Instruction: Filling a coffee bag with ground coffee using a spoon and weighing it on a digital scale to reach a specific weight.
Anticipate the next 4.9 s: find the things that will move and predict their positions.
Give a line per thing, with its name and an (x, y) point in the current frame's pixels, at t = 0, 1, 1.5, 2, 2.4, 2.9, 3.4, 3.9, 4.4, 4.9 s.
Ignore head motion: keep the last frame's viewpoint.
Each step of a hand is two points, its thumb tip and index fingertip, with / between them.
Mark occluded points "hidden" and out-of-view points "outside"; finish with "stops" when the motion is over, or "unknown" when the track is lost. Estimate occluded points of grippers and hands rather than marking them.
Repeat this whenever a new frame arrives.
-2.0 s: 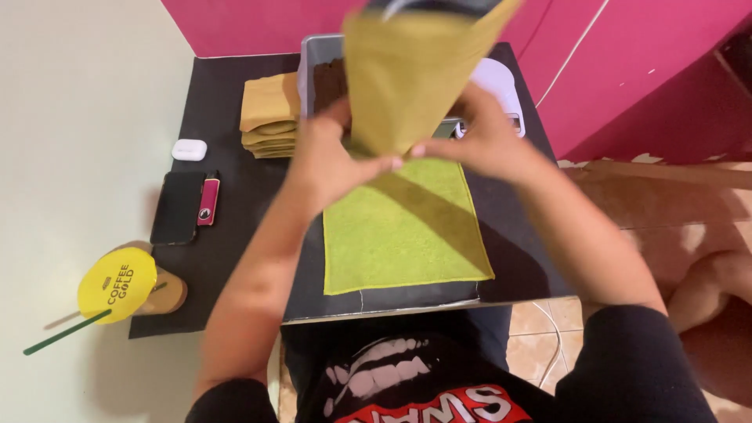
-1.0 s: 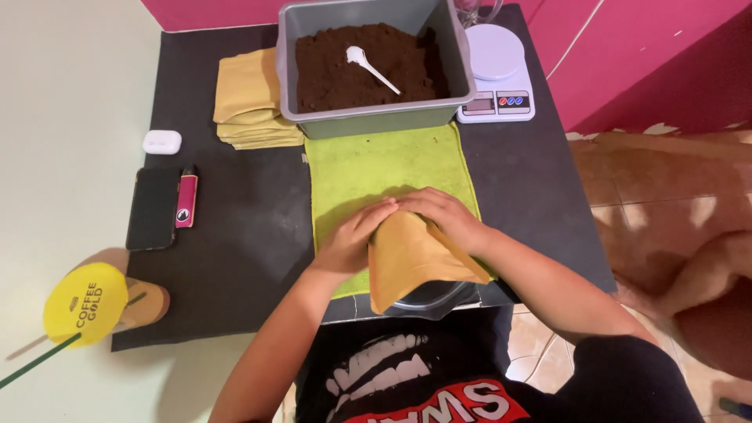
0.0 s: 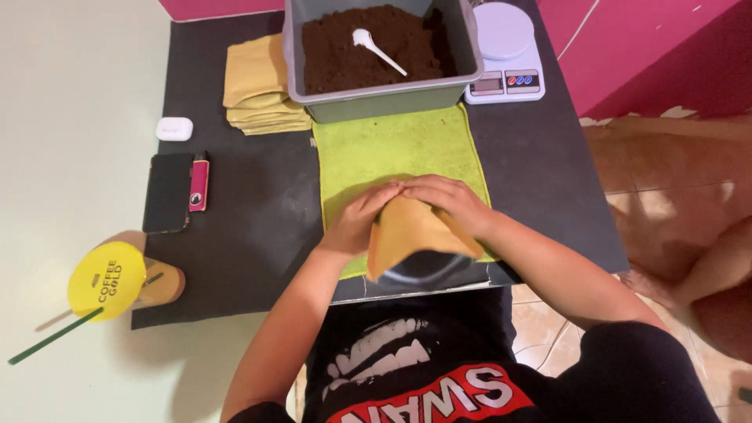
yellow-brown coffee pouch: (416, 242) (457, 44) (402, 170) (399, 169) stops
left hand: (396, 225)/(400, 191) (430, 113)/(406, 64) (395, 221)/(379, 184) (391, 217)/(375, 184) stops
right hand: (429, 203)/(404, 192) (432, 125)/(456, 49) (413, 215)/(415, 182) stops

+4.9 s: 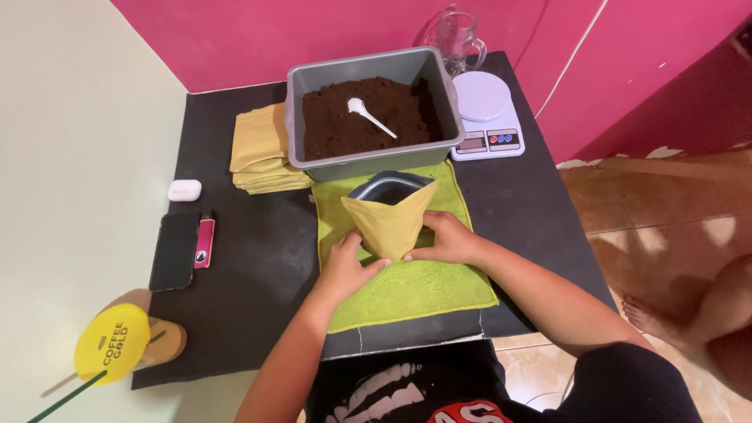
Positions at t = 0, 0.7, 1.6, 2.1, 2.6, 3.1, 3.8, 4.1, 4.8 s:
yellow-brown coffee pouch: (389, 216) (389, 217) (403, 283) (401, 243) (419, 157) (381, 210) (383, 220) (383, 219) (385, 148)
left hand: (386, 266)/(369, 231) (384, 265)/(368, 229) (382, 265)/(384, 238) (394, 272)/(385, 226) (406, 218)/(375, 190) (382, 254)/(362, 223) (353, 241)/(350, 242) (355, 242)/(352, 245) (392, 217)/(352, 163)
right hand: (404, 260)/(405, 231) (405, 261)/(406, 232) (421, 243)/(397, 234) (394, 264)/(391, 228) (396, 226)/(402, 167) (399, 247)/(400, 212) (408, 238)/(414, 238) (408, 233)/(411, 234) (390, 209)/(394, 169)

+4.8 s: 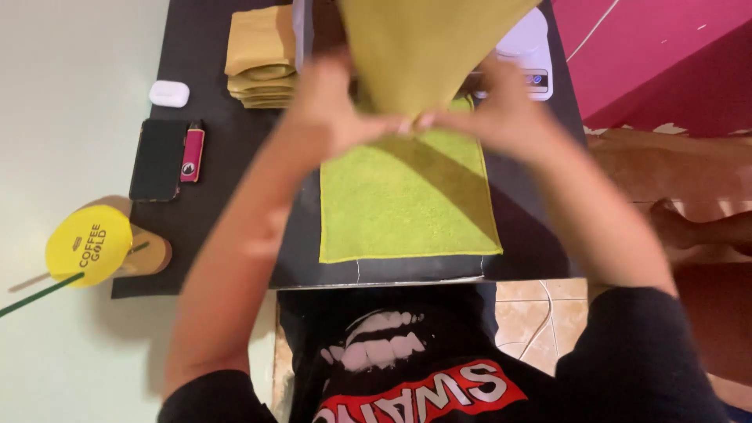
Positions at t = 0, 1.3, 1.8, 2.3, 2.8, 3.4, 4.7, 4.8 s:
yellow-brown coffee pouch: (421, 49) (403, 138) (408, 138) (417, 141) (420, 145) (413, 147) (423, 153) (425, 154)
left hand: (417, 135)/(376, 68) (413, 199)/(384, 164) (413, 197)/(384, 162) (420, 194)/(394, 141) (407, 210)/(398, 147) (391, 193)/(385, 154) (392, 185)/(383, 177) (394, 186)/(386, 179)
right hand: (417, 123)/(427, 78) (416, 193)/(432, 164) (411, 191)/(420, 137) (413, 186)/(424, 130) (410, 199)/(425, 137) (415, 191)/(423, 158) (436, 180)/(438, 165) (430, 182)/(430, 169)

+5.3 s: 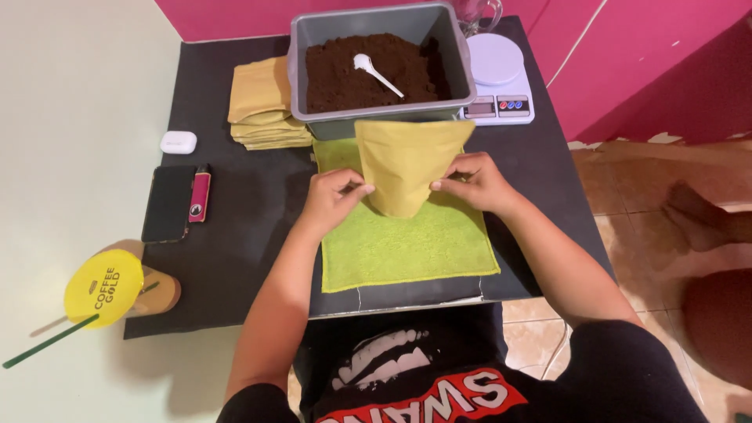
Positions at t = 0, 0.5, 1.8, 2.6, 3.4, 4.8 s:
yellow-brown coffee pouch: (405, 165) (429, 81) (406, 247) (442, 53) (413, 51) (380, 159)
left hand: (368, 188)/(366, 187) (401, 172)/(384, 113) (387, 221)/(397, 202) (439, 118)/(398, 45) (417, 108)/(376, 55) (377, 209)/(359, 179)
right hand: (429, 187)/(432, 182) (411, 164)/(417, 116) (411, 218)/(398, 204) unknown

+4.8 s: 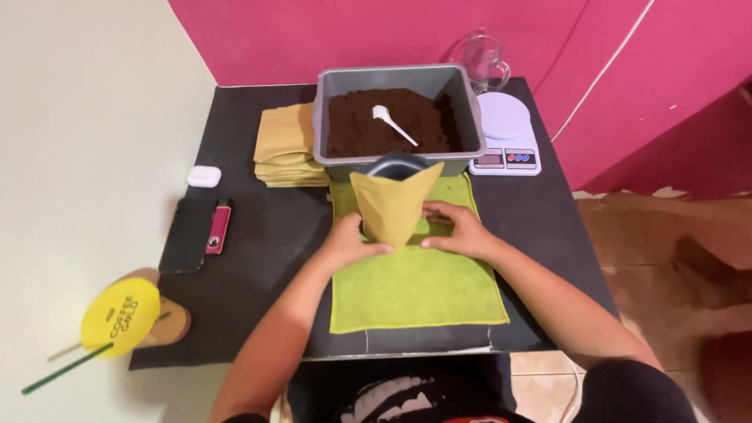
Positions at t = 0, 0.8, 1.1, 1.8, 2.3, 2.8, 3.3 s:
yellow-brown coffee pouch: (394, 202) (399, 225) (399, 226) (410, 227) (620, 71) (527, 71) (524, 81)
left hand: (389, 251)/(373, 220) (392, 251)/(381, 212) (392, 251)/(380, 213) (404, 283)/(396, 245) (395, 265)/(397, 231) (394, 263)/(398, 231) (391, 257)/(394, 227)
right hand: (419, 248)/(417, 206) (519, 173)/(514, 160) (514, 179)/(508, 162) (451, 239)/(460, 245) (653, 98)/(654, 103) (543, 96)/(541, 98) (559, 141)/(559, 143)

